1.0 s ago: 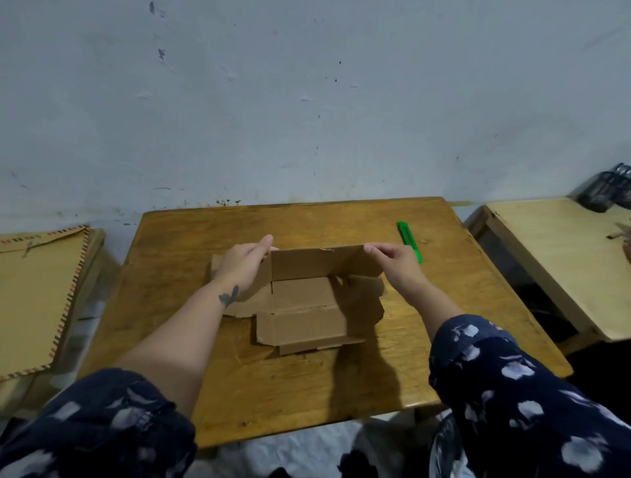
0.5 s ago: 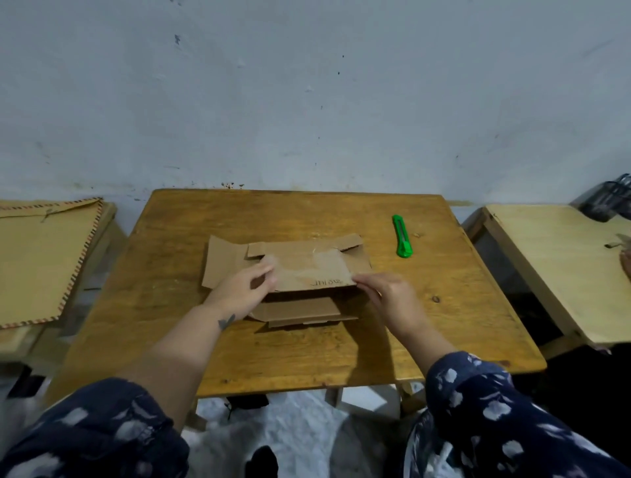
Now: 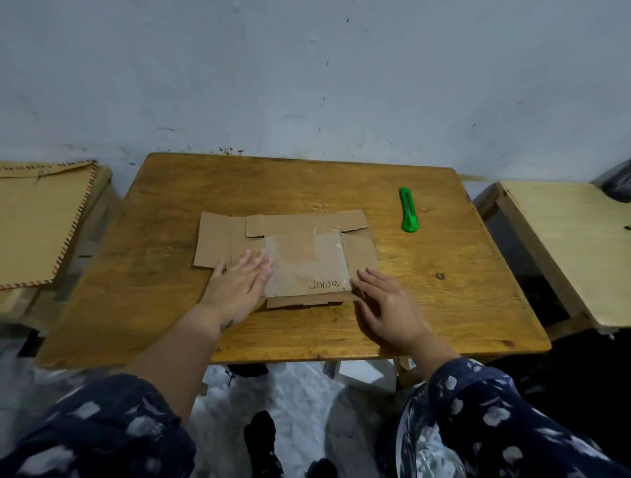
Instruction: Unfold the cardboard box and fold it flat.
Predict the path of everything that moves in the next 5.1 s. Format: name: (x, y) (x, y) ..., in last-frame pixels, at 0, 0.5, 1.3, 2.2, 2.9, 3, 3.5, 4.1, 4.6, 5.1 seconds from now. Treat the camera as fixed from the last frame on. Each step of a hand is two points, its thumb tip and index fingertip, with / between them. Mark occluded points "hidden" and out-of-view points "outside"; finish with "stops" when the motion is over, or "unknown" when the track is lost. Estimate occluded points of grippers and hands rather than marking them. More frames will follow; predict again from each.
brown cardboard box: (299, 259) (298, 252) (297, 251) (279, 252) (264, 210) (268, 210) (286, 208) (313, 208) (312, 208) (309, 213)
left hand: (267, 267)/(273, 255) (273, 277)/(269, 254) (270, 277)/(265, 250) (254, 270)/(251, 246) (209, 210)/(194, 189) (218, 208)/(210, 192) (236, 194)/(251, 206) (311, 207)/(304, 189) (313, 214)/(303, 196) (311, 220)/(300, 208)
right hand: (359, 300)/(353, 276) (348, 275)/(359, 256) (348, 217)/(357, 205) (294, 248)/(301, 227) (289, 205)/(293, 188) (298, 207)/(297, 185) (319, 204)/(319, 179) (327, 193)/(337, 174) (321, 200)/(319, 185) (317, 206)/(315, 189)

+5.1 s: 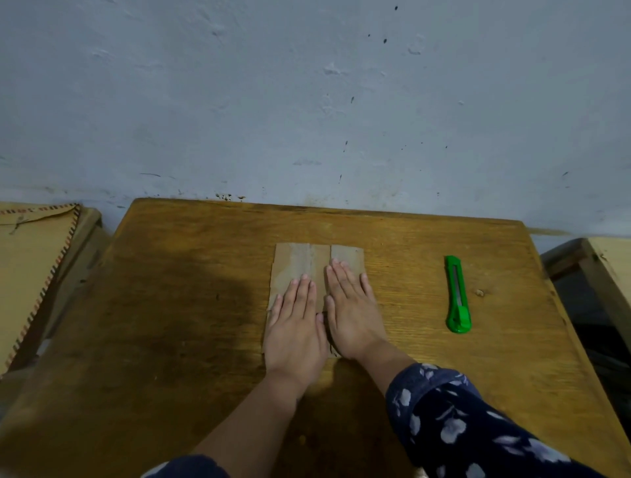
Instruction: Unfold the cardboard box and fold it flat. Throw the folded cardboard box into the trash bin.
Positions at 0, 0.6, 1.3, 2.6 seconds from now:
brown cardboard box: (318, 299) (296, 325) outside outside
left hand: (320, 311)/(309, 285) (295, 345)/(290, 306) outside outside
right hand: (329, 296)/(329, 263) (313, 319)/(335, 290) outside outside

